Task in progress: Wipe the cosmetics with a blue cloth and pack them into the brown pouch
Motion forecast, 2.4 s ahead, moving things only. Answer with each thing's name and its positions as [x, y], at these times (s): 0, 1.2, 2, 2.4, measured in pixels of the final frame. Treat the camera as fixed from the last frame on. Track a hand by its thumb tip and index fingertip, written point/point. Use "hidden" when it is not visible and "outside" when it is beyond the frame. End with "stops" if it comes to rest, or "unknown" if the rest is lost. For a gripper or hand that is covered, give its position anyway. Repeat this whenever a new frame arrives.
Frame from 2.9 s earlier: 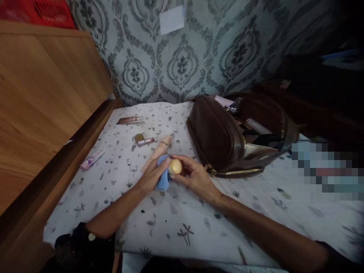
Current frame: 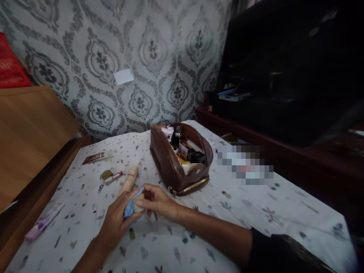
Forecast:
blue cloth: [130, 206] [181, 172] stops
small bottle with pale yellow cap: [139, 203] [205, 145] hidden hidden
left hand: [140, 209]/[140, 191] [176, 172]/[185, 164] [173, 173]/[184, 164] [172, 171]/[184, 164]
right hand: [135, 205]/[138, 199] [207, 147]/[204, 139] [182, 139]/[179, 139] [177, 143]/[176, 142]

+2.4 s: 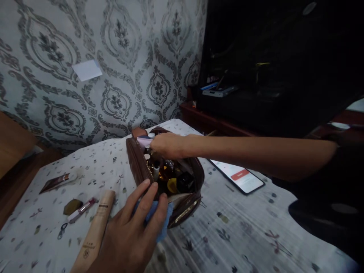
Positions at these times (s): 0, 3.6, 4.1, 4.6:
blue cloth: [158, 217] [155, 223] [123, 221] [98, 221]
beige cosmetic tube: [96, 230] [96, 230] [96, 230] [104, 200]
left hand: [147, 214]/[165, 197] [145, 223]/[155, 212] unknown
right hand: [158, 157]/[157, 154] [186, 201]/[175, 199] unknown

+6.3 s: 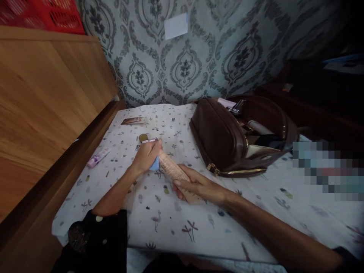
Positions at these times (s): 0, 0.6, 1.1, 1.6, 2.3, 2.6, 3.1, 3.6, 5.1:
blue cloth: [155, 163] [156, 162] [159, 161] [159, 162] [155, 151] [148, 152] [149, 156] [172, 176] [163, 169]
beige cosmetic tube: [176, 173] [179, 173] [178, 172] [177, 172] [187, 160] [184, 155] [182, 156] [185, 151] [185, 151]
lipstick with clear cap: [149, 141] [149, 141] [149, 141] [149, 141] [149, 141] [150, 141] [152, 141] [182, 160] [173, 172]
left hand: [162, 139]/[161, 154] [158, 136]/[161, 148] [167, 142]/[164, 150] [166, 141]/[165, 150] [155, 144]/[158, 142] [148, 145]/[148, 142] [152, 143]/[152, 145] [182, 170]/[175, 163] [167, 161]/[170, 160]
right hand: [175, 182]/[172, 177] [182, 172]/[172, 171] [174, 182]/[174, 166] [172, 179]/[171, 169] [187, 160]/[182, 150] [185, 161]/[184, 145] [184, 166]/[178, 159] [185, 161]/[178, 163] [176, 179]/[168, 166]

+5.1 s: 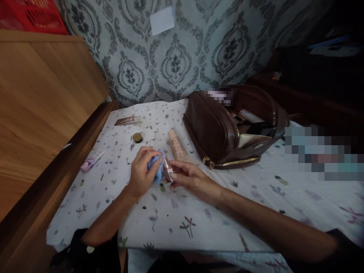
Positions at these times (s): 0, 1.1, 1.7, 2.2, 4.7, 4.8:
blue cloth: [156, 166] [160, 173] [160, 173] [152, 169] hidden hidden
lipstick with clear cap: [168, 169] [169, 159] [171, 160] [168, 173] hidden hidden
left hand: [160, 158]/[162, 157] [169, 169]/[170, 169] [169, 170]/[171, 169] [157, 156]/[157, 159] unknown
right hand: [169, 175]/[162, 163] [173, 168]/[169, 157] [173, 166]/[169, 158] [168, 173]/[165, 169] unknown

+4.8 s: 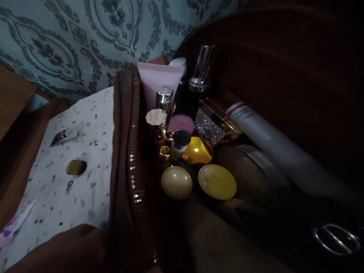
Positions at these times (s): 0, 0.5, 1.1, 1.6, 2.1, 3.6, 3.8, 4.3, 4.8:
blue cloth: hidden [112, 248] hidden hidden hidden hidden outside [49, 271] [15, 240]
pink and white floral tube: [16, 223] [16, 223] [16, 223] [16, 223] [16, 223] [16, 223] [16, 223] [16, 223] [24, 214]

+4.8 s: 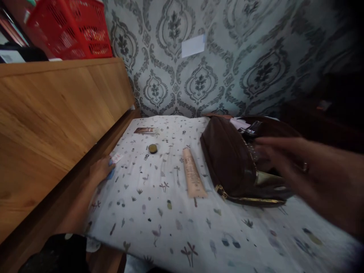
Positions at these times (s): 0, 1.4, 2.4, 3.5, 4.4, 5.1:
blue cloth: [110, 170] [170, 172] [173, 177] [180, 187] [164, 175] [171, 193]
pink and white floral tube: [115, 159] [182, 202] [184, 189] [195, 187] [184, 187] [191, 187]
left hand: [114, 163]/[112, 161] [177, 171]/[177, 165] [176, 173]/[175, 171] [185, 193]/[188, 184] [166, 165]/[170, 168] [185, 187]/[183, 190]
right hand: [258, 151]/[248, 142] [186, 212]/[174, 200] [182, 194]/[182, 183] [187, 188]/[192, 187] [186, 187]/[191, 183] [195, 185]/[189, 179]

